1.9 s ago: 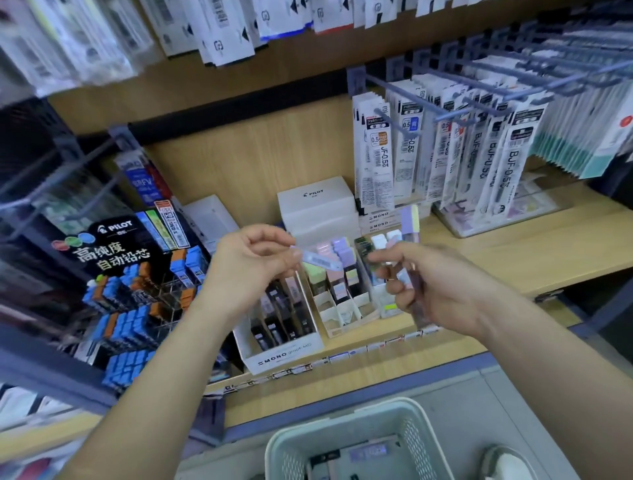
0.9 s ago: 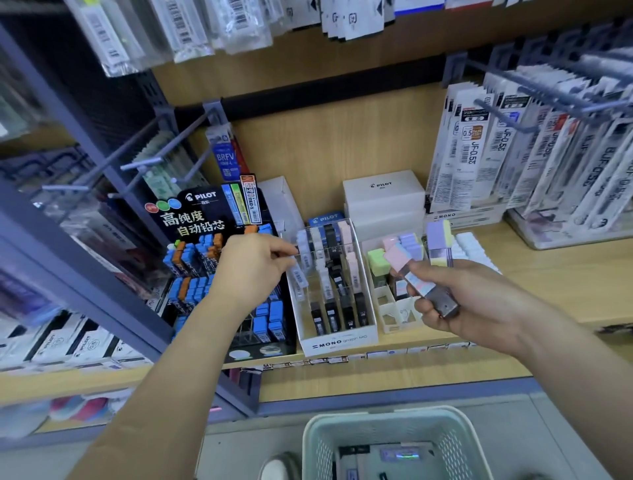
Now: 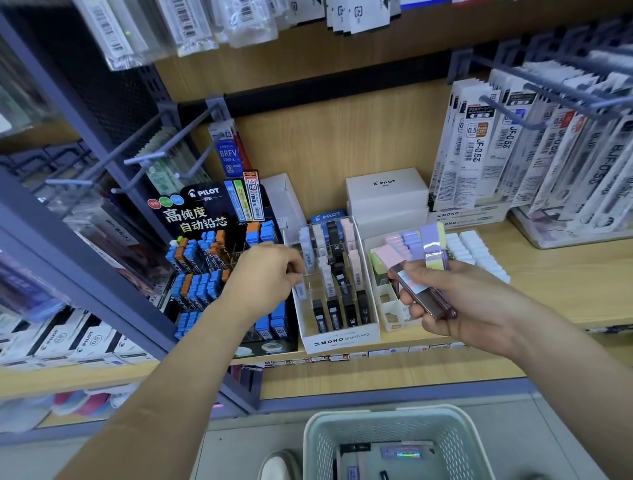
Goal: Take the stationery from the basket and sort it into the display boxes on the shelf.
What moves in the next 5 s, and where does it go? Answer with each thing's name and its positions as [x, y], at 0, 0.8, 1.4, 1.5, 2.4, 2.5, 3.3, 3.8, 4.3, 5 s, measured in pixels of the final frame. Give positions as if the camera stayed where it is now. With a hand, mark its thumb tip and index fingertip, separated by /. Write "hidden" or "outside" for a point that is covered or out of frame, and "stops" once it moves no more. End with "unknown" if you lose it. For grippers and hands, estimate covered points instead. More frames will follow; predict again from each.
pink-capped lead case: [411, 281] [411, 285] [380, 288] [377, 286] [404, 279] [405, 288] [405, 291] stops
purple and yellow capped lead case: [434, 255] [435, 260] [421, 271] [420, 268] [452, 274] [457, 263] [477, 270] [441, 262] [424, 260] [431, 275]
left hand: [301, 271]/[303, 271] [314, 260]/[315, 260] [364, 260]/[371, 247] [362, 266]/[367, 255] [393, 272]/[397, 256] [401, 270]/[399, 267] [414, 264]/[407, 253] [424, 239]/[436, 237] [425, 241]/[420, 249] [404, 271]/[414, 268]
right hand: [398, 265]/[389, 275] [396, 270]/[392, 273] [381, 289]/[371, 280] [383, 277]/[370, 280] [432, 295]/[437, 287] [446, 278]/[443, 283] [467, 263]/[462, 265] [451, 271]/[445, 284] [502, 255]/[488, 258] [492, 321]/[483, 334]

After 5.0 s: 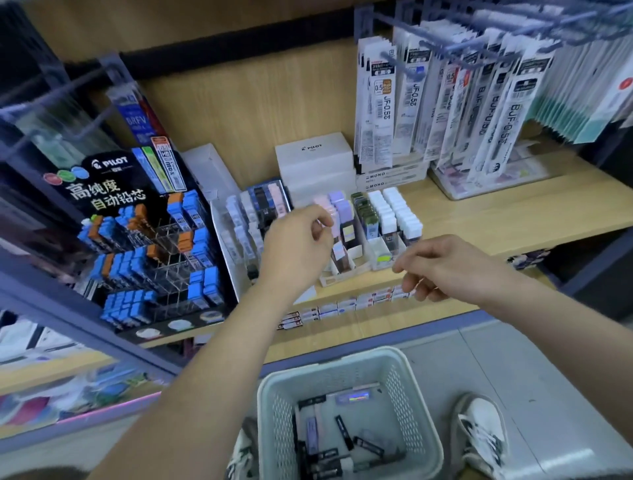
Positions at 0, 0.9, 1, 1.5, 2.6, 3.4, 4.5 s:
slim black lead case: [369, 446] [362, 444] [352, 438] [338, 448] hidden [360, 422] [343, 368]
slim black lead case: [343, 432] [343, 432] [343, 432] [333, 449] hidden hidden hidden
white-capped lead case: [334, 467] [334, 467] [334, 467] hidden [328, 409] hidden [353, 350]
slim pale blue lead case: hidden hidden hidden hidden [342, 408] hidden [342, 340]
left hand: [324, 227]/[333, 223] [323, 437]/[311, 401] [322, 434]/[311, 400] [323, 472]/[316, 430] [334, 414]/[339, 416] [333, 424]/[312, 410] [309, 363]/[313, 362]
right hand: [400, 261]/[393, 274] [358, 434]/[363, 421] [351, 446]/[353, 429] [337, 473]/[342, 449] [333, 406]/[325, 408] [355, 387]/[351, 422] [326, 356]/[327, 362]

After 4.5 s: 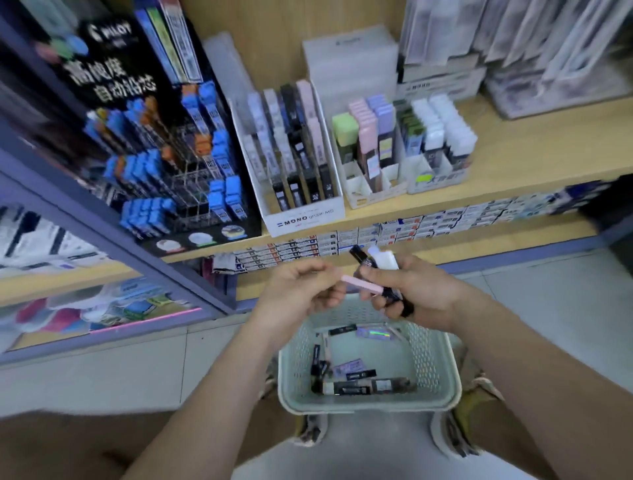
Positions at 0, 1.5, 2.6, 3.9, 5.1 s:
slim pink lead case: [362, 285] [315, 130] hidden [316, 129] [316, 129]
slim black lead case: [381, 279] [402, 115] [369, 130] [327, 185] [325, 163]
slim black lead case: hidden hidden hidden [386, 115] [320, 96]
white-capped lead case: [388, 265] [415, 70] [382, 92] [413, 93] [390, 102]
slim pale blue lead case: [375, 256] [397, 76] hidden hidden hidden
left hand: [339, 276]/[343, 276] [317, 108]/[321, 104] [328, 84]/[331, 78] [328, 160]/[331, 160] [327, 105]/[327, 65]
right hand: [357, 271]/[357, 278] [373, 91]/[371, 108] [343, 120]/[343, 125] [373, 115]/[364, 111] [359, 86]/[352, 114]

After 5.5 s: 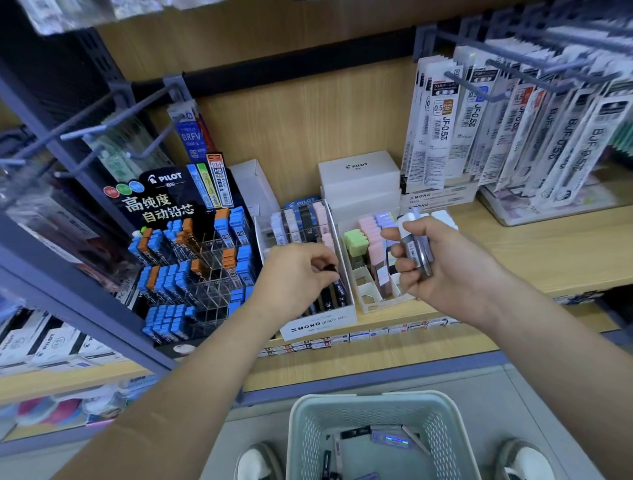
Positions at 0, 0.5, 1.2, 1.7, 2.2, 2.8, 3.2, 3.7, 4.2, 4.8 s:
slim black lead case: [332, 279] [337, 291] [341, 294] hidden hidden hidden hidden hidden hidden hidden
white-capped lead case: [414, 245] [400, 250] [401, 264] [383, 267] [385, 282] [404, 234] [444, 257] stops
slim pale blue lead case: [423, 240] [408, 247] [405, 250] [387, 255] [383, 263] [542, 206] [555, 215] [523, 223] [475, 226] [278, 239]
left hand: [339, 274]/[339, 265] [343, 280]/[345, 268] [346, 286]/[346, 277] [351, 238]/[357, 231] [375, 269]/[374, 250] [387, 220]/[405, 206] [446, 240]/[446, 225] [447, 250]/[448, 236] [466, 217]/[464, 220] [260, 219]/[263, 214]
right hand: [398, 229]/[376, 235] [392, 242]/[369, 243] [389, 257]/[384, 252] [374, 272]/[356, 264] [372, 277]/[359, 280] [526, 197]/[508, 218] [558, 216]/[526, 218] [530, 226]/[532, 223] [494, 220]/[482, 229] [382, 244]/[367, 253]

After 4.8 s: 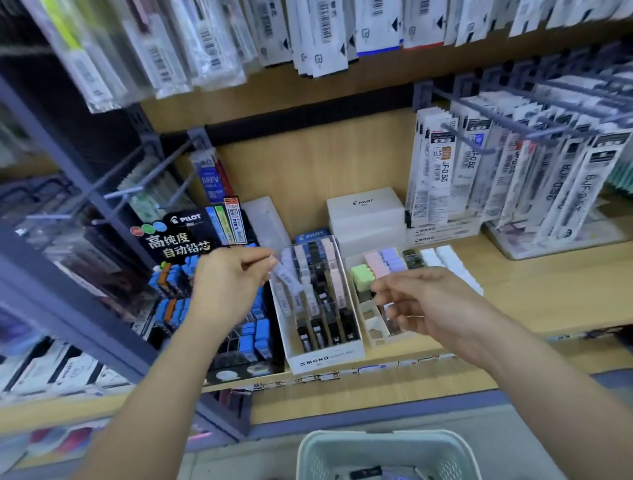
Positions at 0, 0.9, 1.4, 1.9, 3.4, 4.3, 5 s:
slim pale blue lead case: [286, 276] [295, 304] [294, 301] stops
left hand: [270, 258]/[272, 252] [291, 283]/[287, 289] [294, 280]/[296, 285] [319, 445]/[321, 457] outside outside [370, 461]/[377, 473]
right hand: [384, 283]/[370, 292] [357, 309]/[344, 307] [379, 304]/[367, 307] [417, 442]/[410, 450] outside outside [377, 442]/[377, 458]

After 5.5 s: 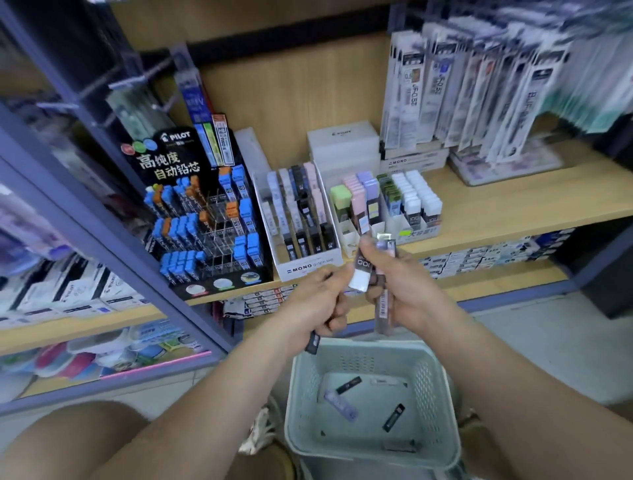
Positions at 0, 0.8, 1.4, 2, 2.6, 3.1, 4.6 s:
white-capped lead case: [362, 272] [345, 177] [380, 172] [423, 200] hidden hidden hidden
bunch of slim black lead cases: [315, 336] [304, 165] [346, 159] [417, 184] [394, 166] [340, 158] [261, 198]
bunch of pastel-capped lead cases: [385, 287] [402, 208] [459, 185] [502, 191] [437, 223] [425, 217] [340, 224]
slim black lead case: hidden hidden hidden hidden [400, 197] [386, 186] [302, 196]
left hand: [354, 263]/[352, 282] [325, 164]/[326, 172] [363, 175]/[360, 172] [418, 198]/[409, 192] [383, 136]/[391, 154] [344, 152]/[358, 152] [259, 193]/[263, 198]
right hand: [356, 241]/[359, 250] [355, 190]/[354, 194] [425, 169]/[423, 165] [476, 167]/[474, 162] [400, 186]/[397, 195] [385, 194]/[386, 192] [302, 204]/[304, 205]

